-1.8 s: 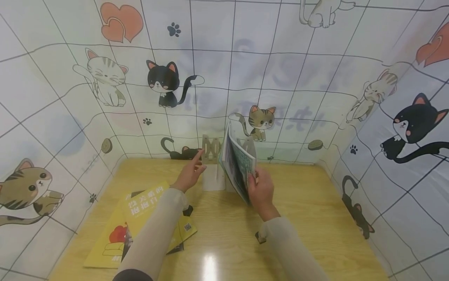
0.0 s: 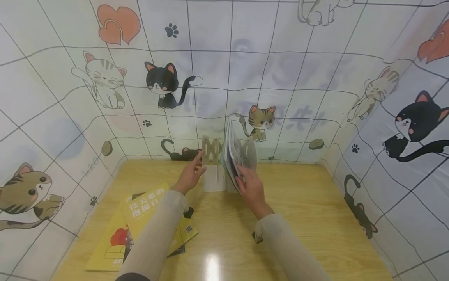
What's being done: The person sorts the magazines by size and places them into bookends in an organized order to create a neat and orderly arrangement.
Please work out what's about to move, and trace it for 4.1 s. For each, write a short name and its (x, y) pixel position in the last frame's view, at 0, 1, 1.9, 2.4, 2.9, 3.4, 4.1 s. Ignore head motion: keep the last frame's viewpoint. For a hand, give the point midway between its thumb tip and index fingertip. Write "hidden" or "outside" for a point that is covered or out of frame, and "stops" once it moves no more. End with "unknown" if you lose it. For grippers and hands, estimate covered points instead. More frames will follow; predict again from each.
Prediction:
left hand: (207, 159) (207, 159) (207, 159) (207, 160) (204, 168) (191, 180) (170, 191)
right hand: (240, 172) (251, 169) (254, 159) stops

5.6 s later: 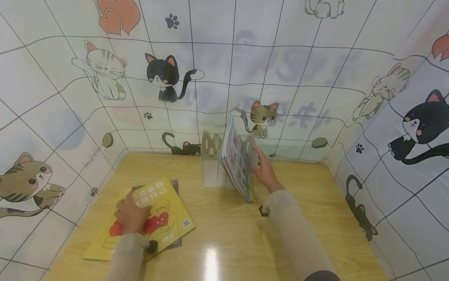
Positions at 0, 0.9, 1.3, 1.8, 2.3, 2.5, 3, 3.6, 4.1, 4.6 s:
yellow magazine with red heart: (159, 216) (164, 216) (167, 216) (172, 216) (174, 213) (175, 211) (178, 206) (186, 199) (191, 192) (199, 181)
left hand: (142, 199) (144, 201) (147, 201) (151, 198) (153, 196) (153, 195) (157, 190) (168, 183) (174, 180) (184, 178)

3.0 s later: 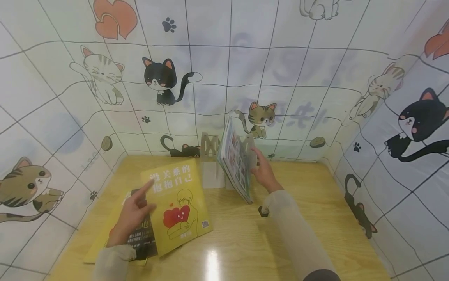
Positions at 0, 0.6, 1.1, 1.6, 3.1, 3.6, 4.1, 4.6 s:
yellow magazine with red heart: (177, 207) (185, 200) (190, 194) (198, 182) (209, 172) (212, 168) (212, 164) (212, 160)
left hand: (157, 192) (167, 185) (174, 182) (183, 180) (200, 176) (205, 172) (209, 169) (211, 167)

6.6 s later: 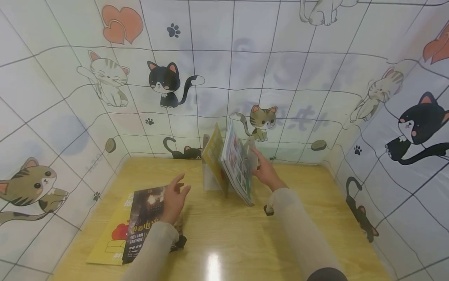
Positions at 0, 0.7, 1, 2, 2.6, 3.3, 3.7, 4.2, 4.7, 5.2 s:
dark magazine with gold lettering: (153, 221) (153, 221) (153, 221) (156, 220) (162, 222) (164, 222) (167, 222) (171, 223) (178, 222) (182, 219)
left hand: (190, 180) (170, 184) (156, 187) (152, 200) (148, 201) (147, 205) (147, 207) (152, 207) (156, 204) (160, 200)

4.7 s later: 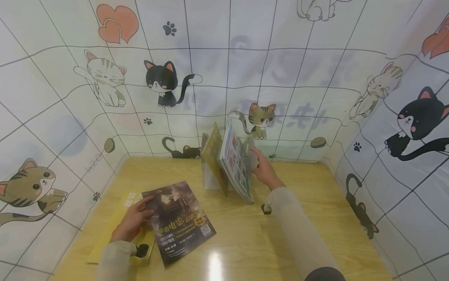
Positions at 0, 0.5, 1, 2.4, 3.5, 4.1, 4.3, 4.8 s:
dark magazine with gold lettering: (177, 221) (181, 218) (183, 212) (186, 201) (197, 189) (200, 187) (200, 185) (201, 175)
left hand: (156, 203) (159, 199) (159, 195) (157, 188) (182, 185) (185, 187) (186, 187) (189, 183)

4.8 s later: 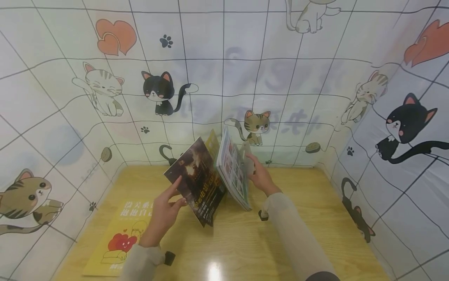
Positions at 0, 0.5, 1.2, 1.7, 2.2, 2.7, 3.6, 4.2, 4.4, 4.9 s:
dark magazine with gold lettering: (198, 181) (202, 173) (204, 173) (207, 174) (209, 174) (212, 176) (208, 165) (208, 160) (210, 161) (212, 164)
left hand: (186, 189) (193, 181) (195, 176) (196, 172) (201, 170) (202, 169) (196, 161) (201, 161) (203, 163) (208, 165)

